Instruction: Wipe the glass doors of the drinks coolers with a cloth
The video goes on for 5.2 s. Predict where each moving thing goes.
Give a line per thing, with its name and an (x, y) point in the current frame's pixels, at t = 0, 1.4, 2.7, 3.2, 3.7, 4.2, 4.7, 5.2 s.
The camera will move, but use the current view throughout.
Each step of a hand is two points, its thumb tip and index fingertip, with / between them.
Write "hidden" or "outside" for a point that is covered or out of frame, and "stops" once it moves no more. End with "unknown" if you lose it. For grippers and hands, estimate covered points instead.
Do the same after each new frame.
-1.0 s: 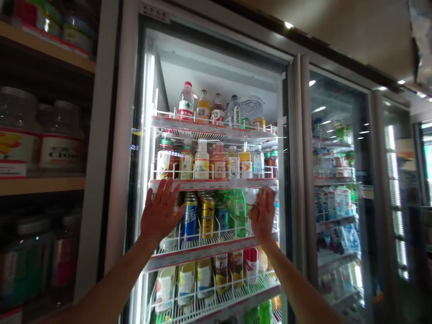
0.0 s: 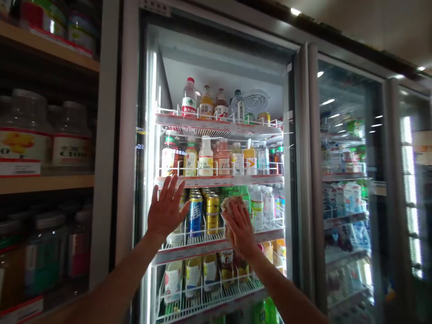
crumpled beige cleaning cloth: (232, 208) (276, 195) (274, 205) (253, 208) (273, 194) (264, 191) (251, 179) (281, 169)
left hand: (191, 202)/(186, 181) (190, 201)/(186, 181) (207, 226)/(208, 207) (207, 226)/(208, 207) (207, 226)/(209, 207) (199, 200)/(202, 183) (199, 201)/(201, 184) (197, 189)/(199, 172)
right hand: (238, 219)/(232, 206) (261, 206)/(264, 190) (267, 218)/(267, 204) (259, 218)/(252, 206) (262, 209)/(262, 195) (258, 206)/(257, 192) (251, 190)/(246, 178) (266, 181)/(270, 167)

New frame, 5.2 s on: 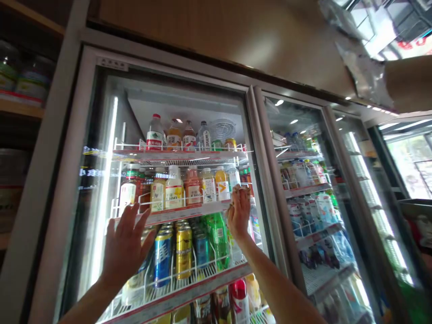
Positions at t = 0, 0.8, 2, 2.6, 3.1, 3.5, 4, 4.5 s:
crumpled beige cleaning cloth: (240, 194) (215, 187) (192, 192) (227, 178) (185, 175) (189, 189) (158, 267) (158, 280)
left hand: (150, 231)/(148, 212) (152, 221)/(146, 201) (154, 222)/(146, 202) (155, 222)/(145, 202) (134, 220)/(128, 198) (130, 220)/(123, 199) (119, 269)/(110, 247) (110, 297)/(108, 269)
right hand: (229, 208)/(229, 194) (214, 200)/(207, 186) (202, 200)/(191, 188) (217, 189)/(216, 172) (180, 192)/(177, 176) (184, 209)/(178, 192) (165, 285)/(146, 273) (162, 292)/(140, 285)

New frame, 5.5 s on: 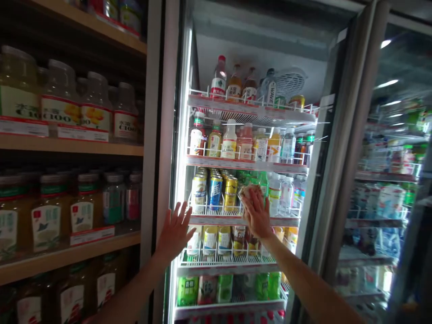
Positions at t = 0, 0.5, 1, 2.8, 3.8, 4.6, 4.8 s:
crumpled beige cleaning cloth: (250, 197) (292, 217) (312, 199) (283, 115) (251, 93) (173, 208) (192, 171)
left hand: (193, 226)/(192, 208) (196, 227)/(193, 208) (197, 226)/(193, 208) (210, 149)/(208, 131) (209, 149)/(208, 132) (148, 178)/(149, 161) (163, 184)/(165, 168)
right hand: (247, 216)/(240, 204) (286, 217)/(287, 203) (299, 209)/(307, 195) (277, 127)/(278, 110) (244, 110)/(241, 94) (181, 221)/(167, 218) (196, 190)/(181, 179)

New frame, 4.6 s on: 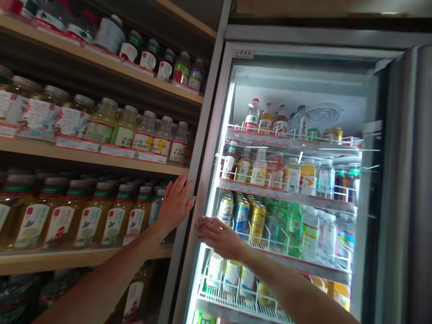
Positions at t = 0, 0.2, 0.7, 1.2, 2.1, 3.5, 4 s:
crumpled beige cleaning cloth: (205, 227) (225, 193) (270, 195) (262, 222) (268, 221) (275, 218) (287, 235)
left hand: (192, 196)/(194, 181) (202, 203)/(205, 189) (228, 206)/(232, 191) (246, 216)/(249, 198) (246, 226)/(249, 209) stops
right hand: (211, 242)/(199, 236) (228, 213)/(216, 200) (264, 216)/(256, 202) (263, 233)/(255, 220) (263, 245)/(257, 230) (269, 237)/(265, 223) (282, 240)/(278, 224)

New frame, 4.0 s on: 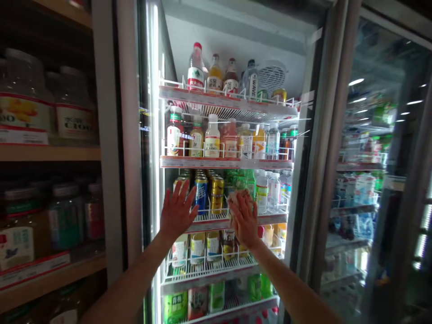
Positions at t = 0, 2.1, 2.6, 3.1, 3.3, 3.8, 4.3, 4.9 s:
crumpled beige cleaning cloth: (239, 202) hidden (284, 143) (229, 147) (235, 129) (206, 117) (202, 126) (215, 111)
left hand: (197, 204)/(197, 187) (189, 174)/(186, 154) (189, 176)/(185, 156) (190, 176)/(185, 156) (189, 176)/(184, 156) (188, 177)/(185, 159) (187, 177)/(184, 159) (176, 169)/(176, 152)

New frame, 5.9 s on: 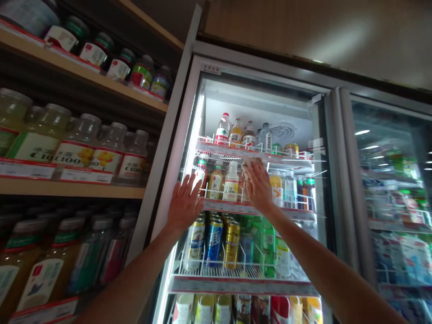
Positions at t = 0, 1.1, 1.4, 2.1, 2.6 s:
crumpled beige cleaning cloth: (252, 168) (243, 181) (221, 195) (194, 227) (221, 255)
left hand: (202, 196)/(203, 180) (253, 192)/(248, 178) (225, 212)/(230, 196) (198, 245)/(205, 228) (220, 263)/(232, 249)
right hand: (248, 182)/(243, 166) (279, 193)/(281, 179) (279, 193)/(282, 179) (262, 214)/(264, 197) (262, 216)/(263, 198)

